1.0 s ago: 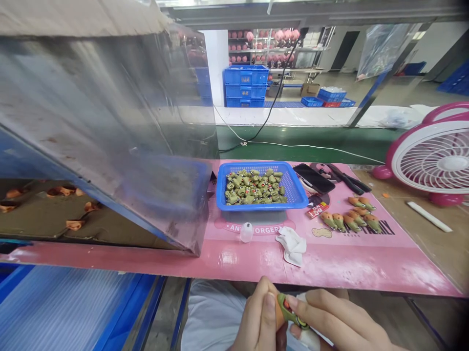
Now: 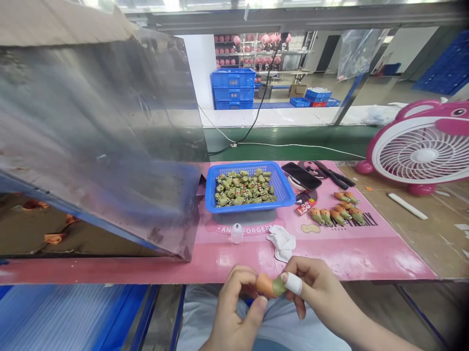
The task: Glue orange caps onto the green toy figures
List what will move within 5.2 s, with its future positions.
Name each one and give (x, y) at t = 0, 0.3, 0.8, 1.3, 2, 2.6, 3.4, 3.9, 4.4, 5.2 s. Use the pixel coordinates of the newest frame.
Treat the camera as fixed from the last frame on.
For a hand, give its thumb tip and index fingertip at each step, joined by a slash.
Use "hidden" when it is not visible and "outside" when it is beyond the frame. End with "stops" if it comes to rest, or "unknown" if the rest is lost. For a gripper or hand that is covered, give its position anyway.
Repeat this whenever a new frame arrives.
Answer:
green toy figure with orange cap: (271, 287) (274, 290) (279, 287) (284, 293) (282, 285) (275, 283) (281, 289) (285, 277) (286, 275) (256, 275)
left hand: (262, 294)/(264, 291) (262, 280)/(265, 297) (280, 293)/(270, 288) (283, 305)/(272, 276) (265, 307)/(275, 290) (263, 272)/(274, 287) (271, 274)/(284, 297) (278, 283)/(267, 267) (282, 280)/(274, 273) (253, 281)/(255, 290)
right hand: (278, 274)/(284, 290) (282, 297)/(280, 293) (289, 300)/(290, 299) (296, 310)/(297, 304) (295, 293)/(287, 279) (295, 291)/(287, 280) (296, 305)/(288, 292) (305, 287)/(296, 273) (300, 283)/(294, 269) (269, 250)/(262, 237)

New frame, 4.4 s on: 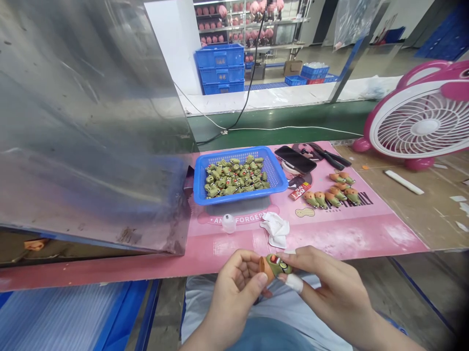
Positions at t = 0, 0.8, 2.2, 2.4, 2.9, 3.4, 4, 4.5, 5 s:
green toy figure with orange cap: (274, 266) (245, 267) (234, 289) (234, 290) (233, 293) (232, 293) (231, 292) (230, 292) (207, 269)
clear plastic glue bottle: (229, 223) (229, 223) (298, 326) (295, 327) (300, 330) (299, 332) (298, 333) (296, 332) (286, 273)
left hand: (269, 271)/(262, 264) (241, 273)/(244, 282) (225, 301)/(233, 310) (226, 304)/(235, 312) (225, 307)/(233, 313) (223, 306)/(232, 311) (223, 304)/(232, 309) (222, 305)/(232, 309) (204, 278)/(207, 280)
right hand: (289, 273)/(280, 260) (258, 241)/(251, 228) (304, 306)/(317, 328) (300, 298)/(316, 319) (312, 296)/(321, 322) unknown

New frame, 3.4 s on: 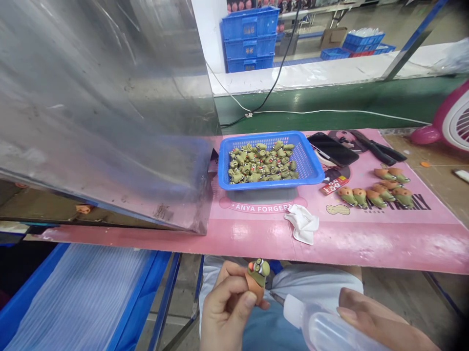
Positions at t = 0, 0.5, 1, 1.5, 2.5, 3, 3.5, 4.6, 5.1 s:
green toy figure with orange cap: (256, 279) (255, 278) (255, 278) (231, 252) (283, 276) (285, 290) (288, 301) (282, 281) (340, 202)
clear plastic glue bottle: (327, 330) (324, 330) (323, 329) (323, 272) (276, 215) stops
left hand: (253, 293)/(261, 298) (253, 291)/(261, 297) (251, 292)/(261, 297) (232, 261)/(233, 263) (277, 279)/(275, 288) (276, 278)/(281, 274) (281, 289)/(284, 285) (286, 271)/(299, 288) (234, 228)/(234, 221)

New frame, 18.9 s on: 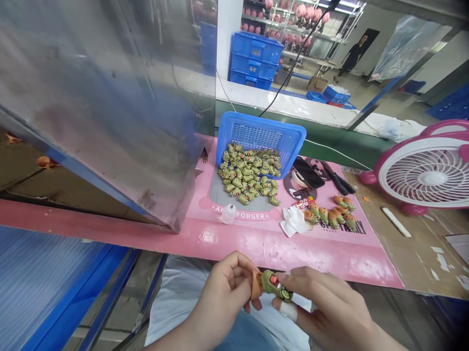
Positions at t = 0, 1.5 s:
orange cap: (256, 285) (262, 293)
green toy figure: (276, 286) (279, 298)
left hand: (259, 279)/(257, 276) (263, 275)/(270, 305)
right hand: (280, 302)/(279, 286) (283, 312)/(281, 298)

